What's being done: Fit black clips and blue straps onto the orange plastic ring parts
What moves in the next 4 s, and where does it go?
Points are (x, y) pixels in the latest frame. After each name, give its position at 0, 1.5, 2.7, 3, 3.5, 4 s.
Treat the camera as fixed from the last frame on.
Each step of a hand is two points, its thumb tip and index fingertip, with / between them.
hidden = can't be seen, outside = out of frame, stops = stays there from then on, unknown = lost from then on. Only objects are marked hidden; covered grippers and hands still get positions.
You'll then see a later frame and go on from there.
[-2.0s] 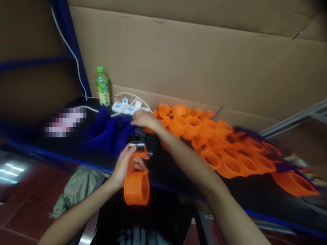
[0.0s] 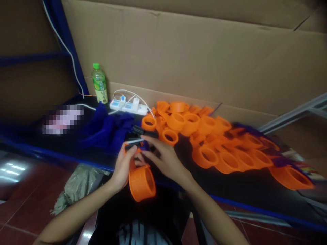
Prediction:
orange plastic ring part: (141, 176) (137, 176) (138, 180) (137, 184) (135, 188) (136, 189)
small blue clip: (145, 146) (143, 151) (144, 153) (145, 156) stops
left hand: (137, 146)/(135, 145) (133, 141)/(134, 143) (141, 151)/(140, 145) (141, 157)/(140, 145) (140, 159)/(141, 151) (143, 156)/(142, 154)
right hand: (145, 151)/(142, 136) (145, 156)/(140, 133) (150, 159)/(143, 144) (153, 162)/(145, 147) (152, 164)/(144, 150) (151, 163)/(143, 150)

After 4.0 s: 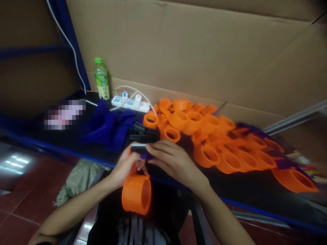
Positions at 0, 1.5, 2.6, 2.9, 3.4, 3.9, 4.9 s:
orange plastic ring part: (136, 185) (138, 201) (143, 175) (143, 174) (143, 175) (147, 170) (149, 163)
small blue clip: (145, 155) (147, 181) (139, 147) (141, 146) (140, 151) (141, 150) (143, 172)
blue strap piece: hidden (95, 137) (170, 169) (162, 154) (159, 158) (158, 155) (165, 172)
left hand: (144, 153)/(143, 151) (157, 195)/(159, 178) (148, 148)/(151, 146) (148, 147)/(150, 147) (144, 147)/(147, 140) (145, 145)/(144, 137) (156, 175)/(149, 145)
right hand: (152, 160)/(145, 147) (107, 136)/(99, 133) (176, 162)/(167, 144) (159, 147)/(159, 133) (157, 146)/(160, 136) (157, 156)/(157, 134) (163, 161)/(162, 148)

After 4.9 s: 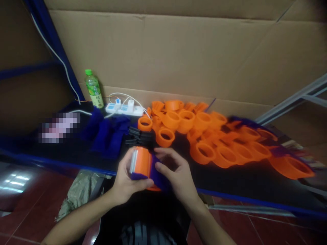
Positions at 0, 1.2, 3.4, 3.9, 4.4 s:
orange plastic ring part: (143, 167) (147, 182) hidden hidden hidden
small blue clip: (138, 176) (142, 200) hidden hidden hidden
blue strap piece: (159, 174) (160, 186) hidden hidden hidden
left hand: (150, 178)/(142, 149) (157, 211)/(156, 164) (160, 171)/(168, 178) stops
right hand: (156, 163)/(155, 151) (159, 175)/(160, 170) unknown

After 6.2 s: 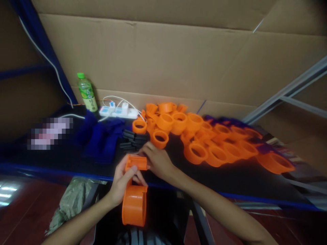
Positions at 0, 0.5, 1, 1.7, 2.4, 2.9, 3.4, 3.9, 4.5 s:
orange plastic ring part: (134, 194) (142, 189) (142, 190) (139, 187) (142, 182) (139, 185) (134, 186) stops
silver metal blade: hidden (148, 156) (138, 155) (135, 151) (132, 151) (130, 151) (126, 150) (130, 153) (130, 153)
black roller clip: hidden hidden hidden (128, 133) (137, 151) (130, 155) (129, 154) (130, 157) (130, 157)
left hand: (137, 163)/(139, 156) (144, 163)/(142, 154) (139, 159)/(142, 155) (134, 154)/(139, 152) (131, 153)/(135, 149) (129, 155)/(132, 154) (125, 152)/(133, 156) stops
right hand: (144, 156)/(142, 155) (159, 155)/(158, 156) (147, 153)/(145, 154) (130, 133)/(130, 130) (147, 150)/(140, 148) (137, 158)/(135, 155) (135, 145)/(133, 144) (120, 123)/(116, 121) (112, 122)/(115, 120)

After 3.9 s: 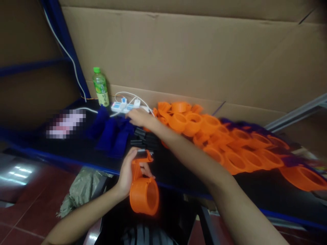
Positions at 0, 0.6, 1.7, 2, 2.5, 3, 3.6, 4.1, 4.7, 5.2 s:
orange plastic ring part: (144, 186) (144, 187) (142, 186) (140, 185) (143, 183) (142, 186) (139, 185) (134, 188) (137, 190) (148, 174)
silver metal blade: (142, 150) (141, 150) (141, 147) (141, 145) (142, 145) (143, 146) (143, 147) (146, 155) (149, 156) hidden
small blue clip: hidden (123, 119) (151, 156) (149, 157) (153, 152) (152, 154) (153, 157) (146, 163) (148, 164) (140, 150)
blue strap piece: hidden hidden hidden hidden hidden hidden hidden hidden (109, 127) (149, 117)
left hand: (137, 149)/(143, 154) (137, 150)/(142, 153) (138, 145)/(147, 150) (138, 144)/(147, 151) (139, 144)/(144, 148) (149, 155)/(147, 147) (151, 161)/(146, 145) (153, 164)/(151, 157) (156, 165)/(155, 156) (144, 148)/(146, 143)
right hand: (131, 120)/(127, 118) (123, 118)/(125, 116) (155, 160)/(145, 144) (153, 165)/(146, 146) (154, 157)/(153, 143) (155, 160)/(152, 147) (153, 164)/(153, 150) (146, 141)/(142, 137) (106, 121)/(116, 125) (152, 113)/(150, 113)

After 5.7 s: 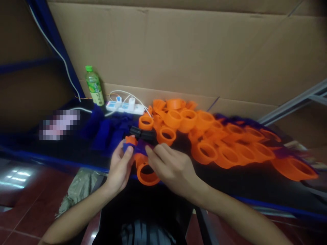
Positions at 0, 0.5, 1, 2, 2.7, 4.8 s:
orange plastic ring part: (145, 167) (147, 169) (141, 164) (144, 172) (146, 175) hidden
silver metal blade: hidden hidden (127, 155) (135, 169) (138, 174) hidden
small blue clip: (128, 148) (131, 151) (133, 169) (140, 185) (143, 193) hidden
blue strap piece: (143, 148) (145, 149) (156, 167) (158, 179) (160, 180) hidden
left hand: (132, 144)/(132, 137) (138, 150)/(135, 139) (144, 172)/(139, 143) (152, 196)/(152, 157) (154, 203)/(157, 162) (151, 162)/(158, 165)
right hand: (153, 155)/(148, 149) (156, 157)/(151, 152) (149, 156)/(149, 154) (156, 164)/(160, 166) (158, 165)/(160, 167) unknown

